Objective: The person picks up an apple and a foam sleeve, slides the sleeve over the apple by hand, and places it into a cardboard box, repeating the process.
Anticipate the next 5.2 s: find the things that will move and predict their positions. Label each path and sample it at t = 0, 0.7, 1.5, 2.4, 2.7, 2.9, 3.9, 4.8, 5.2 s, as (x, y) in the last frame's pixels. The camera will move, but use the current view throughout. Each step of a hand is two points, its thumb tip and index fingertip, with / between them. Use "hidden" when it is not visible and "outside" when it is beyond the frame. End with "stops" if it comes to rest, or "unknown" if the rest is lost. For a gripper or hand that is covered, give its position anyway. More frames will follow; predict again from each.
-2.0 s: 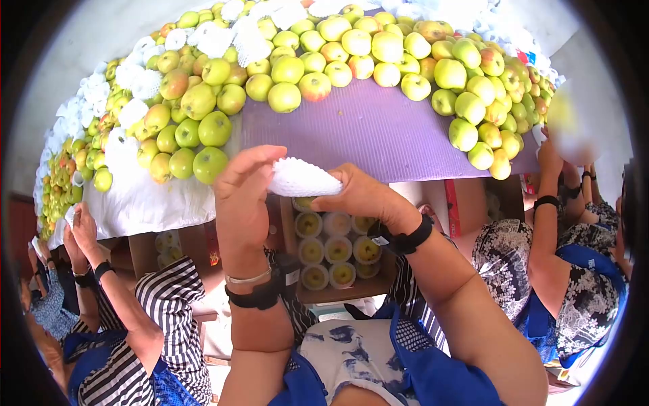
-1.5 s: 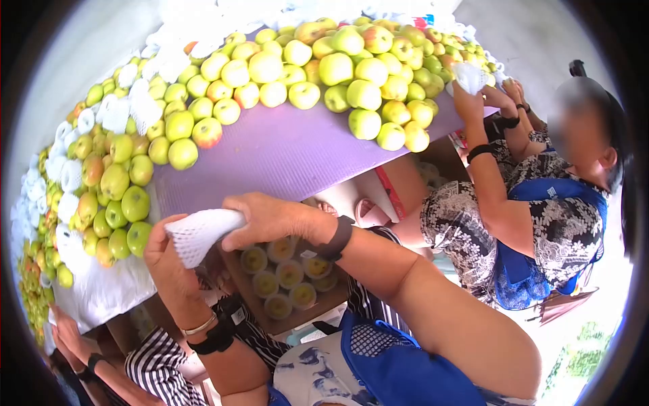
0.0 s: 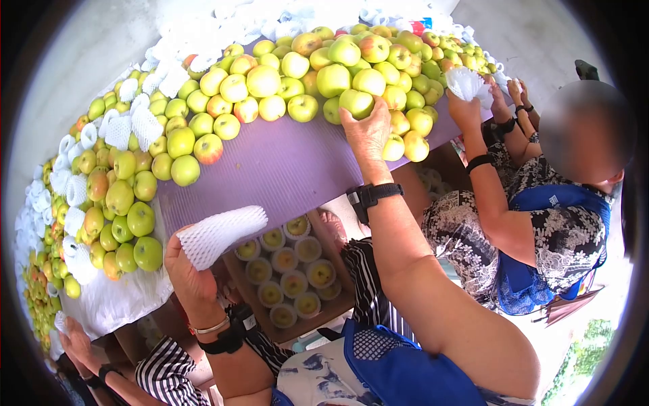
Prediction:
white foam net sleeve: (220, 233) (216, 231) (216, 232) (194, 220) (197, 214) (201, 205) (219, 216) (219, 195) (217, 199)
green apple: (356, 104) (337, 110) (330, 120) (234, 197) (227, 222) (230, 218) (236, 203) (244, 194) (233, 203)
left hand: (190, 237)/(192, 227) (187, 236)/(188, 227) (187, 237)/(188, 227) (184, 219)/(180, 222) (191, 214)/(186, 214) (197, 213)/(192, 214) (221, 213)/(215, 208) (229, 220)/(222, 221) (228, 217)/(207, 203)
right hand: (341, 111)/(374, 97) (327, 122)/(354, 97) (324, 133)/(343, 110) (244, 211)/(224, 177) (233, 245)/(212, 204) (238, 242)/(216, 205) (244, 212)/(226, 193) (237, 217)/(244, 173) (236, 224)/(229, 183)

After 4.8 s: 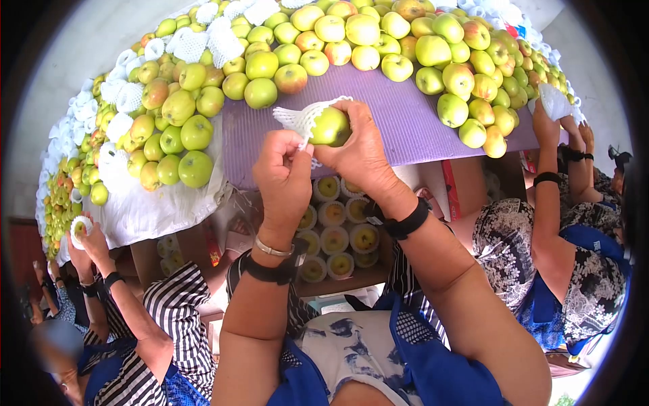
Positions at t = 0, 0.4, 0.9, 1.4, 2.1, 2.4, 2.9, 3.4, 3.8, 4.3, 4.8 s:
white foam net sleeve: (304, 119) (300, 122) (318, 114) (322, 112) (306, 122) (310, 127) (297, 129) (317, 130) (329, 136) (328, 137) (326, 141)
green apple: (328, 127) (314, 132) (318, 125) (324, 123) (305, 136) (307, 137) (293, 134) (307, 140) (322, 142) stops
left hand: (308, 147)/(301, 145) (306, 144)/(286, 125) (302, 134)/(293, 121) (306, 137)/(295, 128) (301, 134)/(289, 115) (308, 136)/(291, 117) (275, 128)/(288, 117) (278, 128)/(301, 119) (296, 131)/(311, 118) (313, 141)/(311, 117) (324, 144)/(314, 123)
right hand: (315, 147)/(336, 104) (312, 154)/(320, 108) (319, 137)/(325, 99) (323, 133)/(328, 98) (324, 127)/(326, 110) (333, 123)/(331, 120) (331, 131)/(331, 118) (349, 113)/(349, 111) (343, 112)/(337, 111) (335, 118)/(333, 114) (340, 120)/(336, 107)

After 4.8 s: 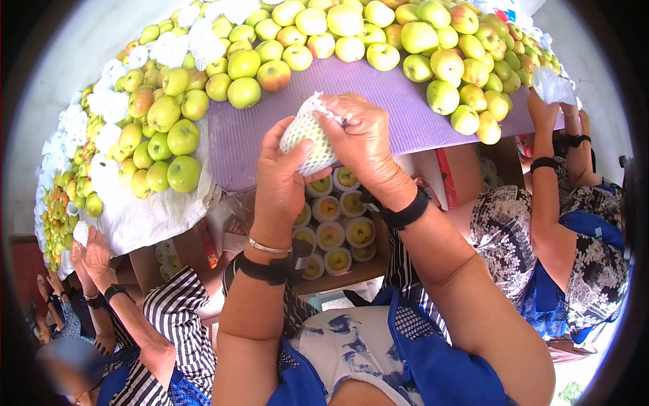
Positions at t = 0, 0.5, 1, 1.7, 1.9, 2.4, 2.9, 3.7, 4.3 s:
white foam net sleeve: (308, 137) (277, 129) (266, 125) (294, 142) (304, 144) (300, 142) (281, 153) (292, 160) (387, 239)
green apple: (307, 142) (284, 126) (277, 119) (300, 134) (310, 137) (301, 134) (280, 146) (302, 156) (397, 237)
left hand: (306, 141)/(296, 119) (266, 138)/(271, 119) (225, 141)/(269, 106) (257, 132)/(289, 109) (269, 130)/(296, 114) (250, 130)/(287, 110) (261, 143)/(283, 122) (257, 133)/(302, 124) (332, 222)/(338, 239)
right hand: (322, 114)/(317, 102) (287, 155)/(281, 141) (284, 154)/(274, 146) (313, 117)/(313, 96) (318, 109)/(318, 104) (325, 100)/(318, 114) (310, 123)/(314, 123) (293, 175)/(277, 127) (401, 272)/(375, 203)

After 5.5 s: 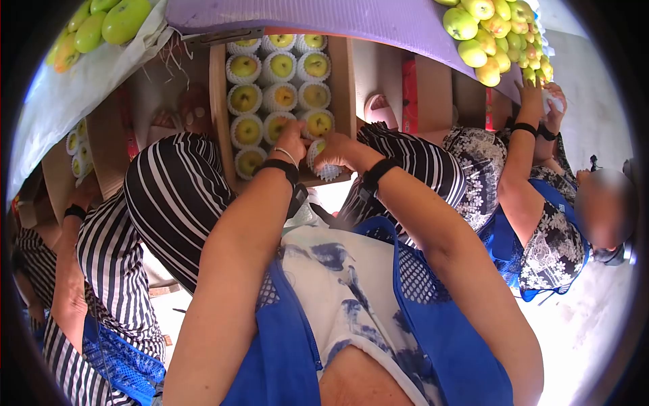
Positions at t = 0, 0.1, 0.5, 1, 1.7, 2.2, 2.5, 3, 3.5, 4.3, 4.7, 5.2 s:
white foam net sleeve: (322, 162) (321, 163) (315, 155) (311, 152) (314, 152) (316, 149) (321, 153) (326, 158) stops
left hand: (304, 119)/(312, 125) (300, 116)/(310, 123) (299, 117)/(307, 122) (305, 133)/(309, 136) (306, 152)/(306, 158) (312, 153)/(303, 152) (318, 156)/(306, 154) (315, 156)/(308, 153) (358, 118)/(346, 120) outside outside outside
right hand: (316, 171)/(325, 154) (313, 172)/(321, 160) (302, 165)/(316, 142) (303, 163)/(323, 135) (306, 163)/(319, 135) (321, 157)/(327, 142) (330, 159)/(335, 157) (330, 159)/(332, 160) (388, 140)/(387, 123) unknown

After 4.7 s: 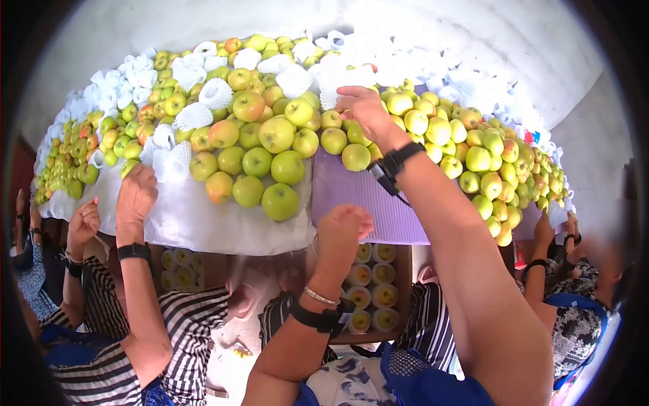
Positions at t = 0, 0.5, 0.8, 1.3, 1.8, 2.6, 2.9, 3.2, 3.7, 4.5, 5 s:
white foam net sleeve: (334, 93) (385, 197) (398, 189) (393, 203) (388, 202) (403, 228) (402, 235) (404, 233) (392, 218) (397, 205) (385, 215)
left hand: (360, 211)/(366, 214) (358, 200)/(358, 193) (391, 202)/(388, 199) (390, 201)/(390, 196) (384, 201)/(386, 196) (398, 215)/(397, 216) (389, 214)/(393, 210) (389, 207)/(398, 204) (385, 203)/(384, 207) (419, 223)/(409, 204) (398, 202)/(397, 190)
right hand: (338, 102)/(336, 91) (401, 207)/(404, 195) (410, 199)/(412, 187) (421, 202)/(415, 199) (409, 208)/(412, 205) (432, 208)/(427, 196) (428, 227)/(422, 215) (443, 231)/(435, 215) (430, 224)/(446, 183) (397, 219)/(394, 211) (389, 235)/(389, 219)

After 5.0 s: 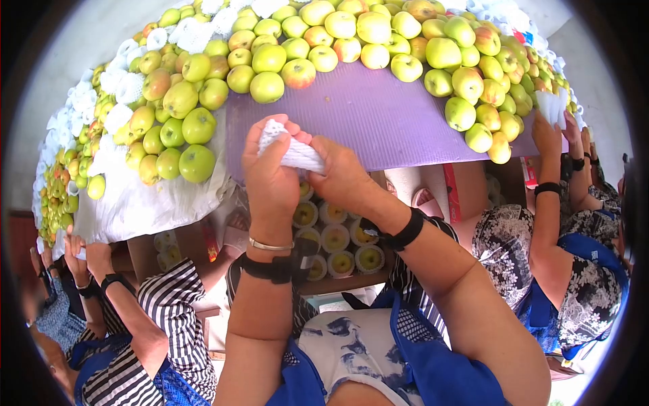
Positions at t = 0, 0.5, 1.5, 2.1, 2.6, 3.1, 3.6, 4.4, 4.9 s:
white foam net sleeve: (292, 149) (318, 165) (265, 207) (261, 213) (263, 181) (286, 153) (281, 141) (302, 134) (284, 129)
yellow-green apple with red blush: (467, 84) (467, 84) (467, 84) (467, 84) (467, 84) (467, 84) (467, 84) (469, 82) (433, 62)
left hand: (284, 132)/(284, 116) (241, 179)/(294, 197) (164, 172)/(198, 205) (165, 166)/(192, 208) (170, 162)/(204, 138) (237, 154)/(248, 135) (243, 148)/(248, 137) (265, 136)/(270, 132) (251, 138)/(250, 132)
right hand: (306, 171)/(304, 152) (292, 171)/(310, 169) (271, 227)/(281, 218) (273, 227)/(281, 219) (283, 197)/(285, 185) (304, 166)/(311, 160) (337, 137)/(359, 101) (456, 89)/(484, 75) (465, 72)/(431, 48)

